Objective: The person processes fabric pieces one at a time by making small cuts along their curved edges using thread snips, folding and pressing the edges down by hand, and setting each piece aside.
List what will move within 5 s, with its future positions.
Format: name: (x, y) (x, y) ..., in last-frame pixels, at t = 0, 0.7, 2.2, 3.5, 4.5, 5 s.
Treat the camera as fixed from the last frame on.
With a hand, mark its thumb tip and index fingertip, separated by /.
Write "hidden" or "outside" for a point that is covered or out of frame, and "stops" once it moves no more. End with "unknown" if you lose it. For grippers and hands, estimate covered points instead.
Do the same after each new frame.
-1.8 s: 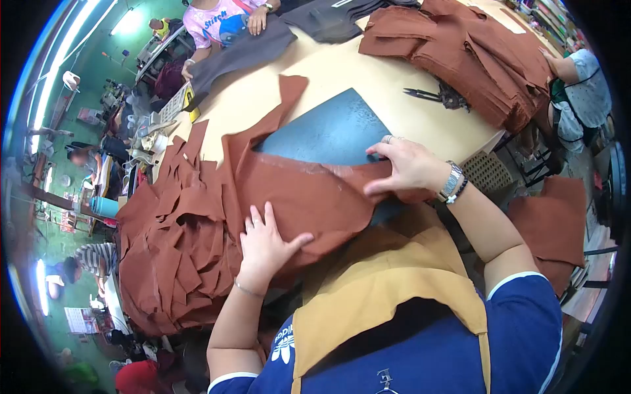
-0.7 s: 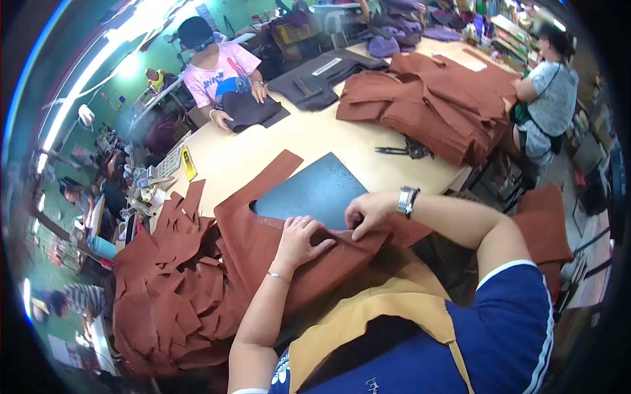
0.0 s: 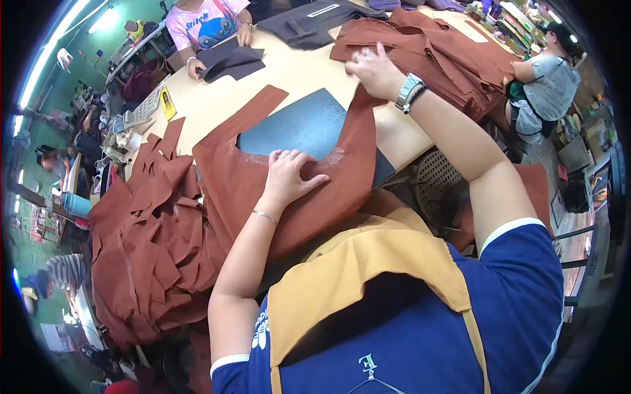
rust-brown fabric piece: (306, 202) (304, 202) (288, 205) (341, 182) (336, 184) (333, 183)
left hand: (326, 178)/(310, 163) (311, 166)/(316, 163) (275, 162)/(284, 159) (314, 204)/(290, 175) (299, 169)/(298, 163) (298, 177)/(298, 172)
right hand: (361, 86)/(353, 77) (346, 151)/(341, 152) (320, 167)/(302, 161) (329, 143)/(323, 125) (319, 140)/(308, 131) (318, 146)/(305, 136)

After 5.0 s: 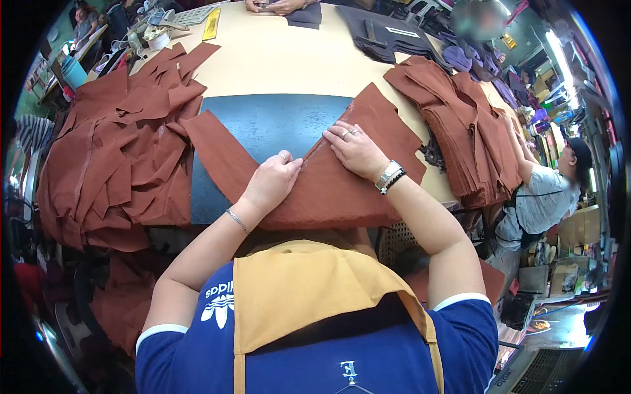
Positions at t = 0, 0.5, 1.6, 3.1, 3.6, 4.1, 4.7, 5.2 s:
rust-brown fabric piece: (325, 192) (321, 194) (317, 194) (325, 179) (80, 247) (81, 327) (125, 312) (144, 295)
left hand: (297, 168)/(300, 163) (291, 173)/(298, 166) (272, 179)/(277, 176) (264, 194)/(255, 181) (44, 304)/(39, 282) (78, 277)/(74, 276) (127, 280)/(126, 283) (62, 281)/(56, 281)
right hand: (331, 150)/(325, 134) (330, 160)/(316, 144) (312, 178)/(293, 166) (290, 188)/(293, 151) (317, 159)/(315, 140) (315, 163)/(313, 148) (314, 166)/(313, 153) (427, 124)/(410, 111)

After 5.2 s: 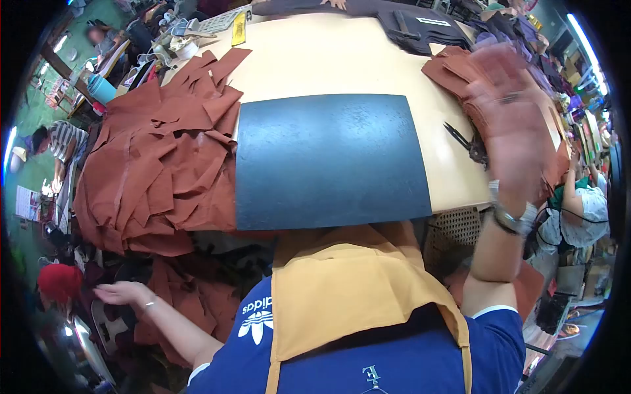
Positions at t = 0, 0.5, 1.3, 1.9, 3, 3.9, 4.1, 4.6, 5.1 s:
right hand: (474, 126)/(456, 111) (509, 332)/(490, 308) (507, 317)/(487, 289) (477, 259)/(460, 237) (446, 237)/(436, 227) (455, 227)/(443, 219) (495, 217)/(481, 204) (558, 173)/(542, 146) (396, 159)/(385, 160)

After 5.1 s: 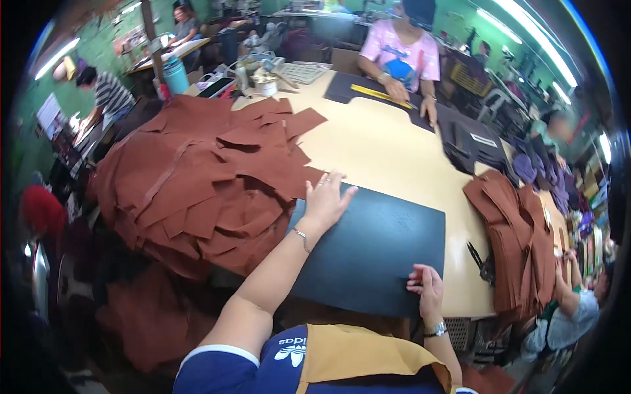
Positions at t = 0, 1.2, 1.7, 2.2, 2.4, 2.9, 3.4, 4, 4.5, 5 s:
rust-brown fabric piece: (153, 158) (171, 124) (166, 127) (374, 197) (409, 207) (404, 203) (424, 197) (424, 201) (435, 209) (434, 206)
black thread snips: (475, 256) (475, 256) (475, 256) (475, 256) (475, 256) (478, 251) (421, 206) (410, 246) (403, 245) (403, 247)
left hand: (349, 185)/(340, 174) (171, 122)/(169, 130) (226, 102)/(220, 93) (395, 260)/(408, 234) (359, 211)/(355, 184) (313, 215)/(307, 203) (367, 227)/(362, 222) (375, 226)/(377, 221) (379, 231)/(378, 216) (382, 231)/(381, 216)
right hand: (426, 269)/(415, 267) (410, 274)/(409, 274) (410, 272)/(408, 271) (429, 240)/(426, 237) (463, 252)/(458, 252) (481, 253)/(481, 253) (411, 212)/(422, 208) (413, 240)/(399, 243) (406, 234)/(395, 242) (407, 236)/(394, 244)

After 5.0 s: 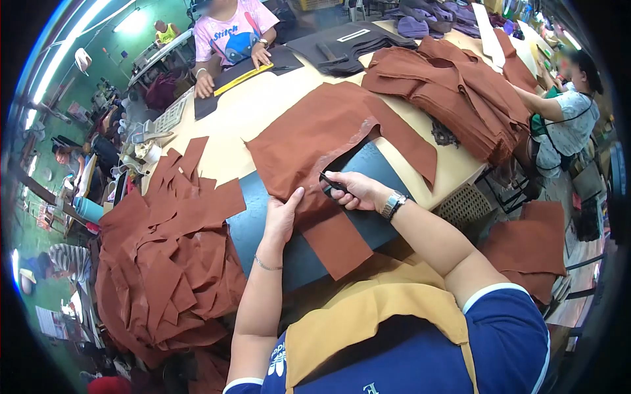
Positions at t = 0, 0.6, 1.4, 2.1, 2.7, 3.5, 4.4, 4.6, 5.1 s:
rust-brown fabric piece: (311, 133) (309, 134) (256, 189) (279, 157) (274, 162) (270, 157) (276, 159) (277, 158) (281, 153)
black thread snips: (333, 183) (335, 184) (292, 189) (355, 186) (340, 175) (342, 180) stops
left hand: (301, 187)/(294, 175) (300, 188)/(295, 176) (202, 246)/(171, 228) (310, 188)/(307, 183) (302, 185)/(301, 183) stops
right hand: (328, 172)/(323, 187) (330, 175)/(326, 189) (295, 194)/(298, 183) (347, 166)/(341, 178) (339, 164)/(330, 176) (337, 167)/(329, 182) stops

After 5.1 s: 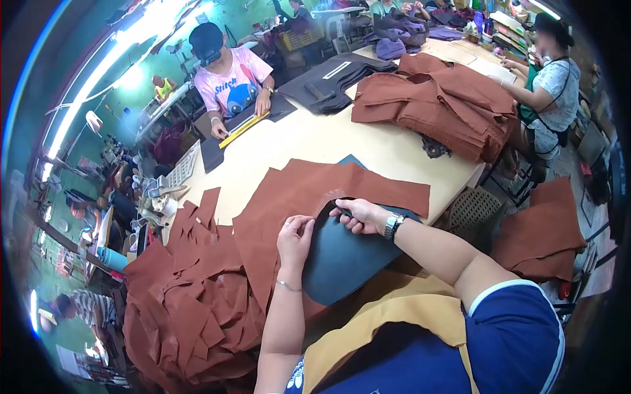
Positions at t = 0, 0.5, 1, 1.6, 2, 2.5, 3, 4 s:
rust-brown fabric piece: (286, 195) (285, 195) (276, 206) (304, 218) (313, 203) (303, 262) (301, 268) (299, 268)
black thread snips: (344, 211) (347, 213) (406, 156) stops
left hand: (311, 220)/(310, 219) (312, 224)/(310, 218) (305, 237)/(287, 219) (303, 294)/(300, 290) (323, 241)/(312, 218) (311, 291)/(282, 263) (318, 285)/(288, 250) (351, 237)/(335, 235)
right hand: (337, 201)/(332, 215) (339, 199)/(335, 214) (357, 190)/(355, 175) (320, 216)/(312, 198) (360, 238)/(362, 209) (359, 244)/(351, 224) (362, 219)/(354, 204) (358, 200)/(344, 196)

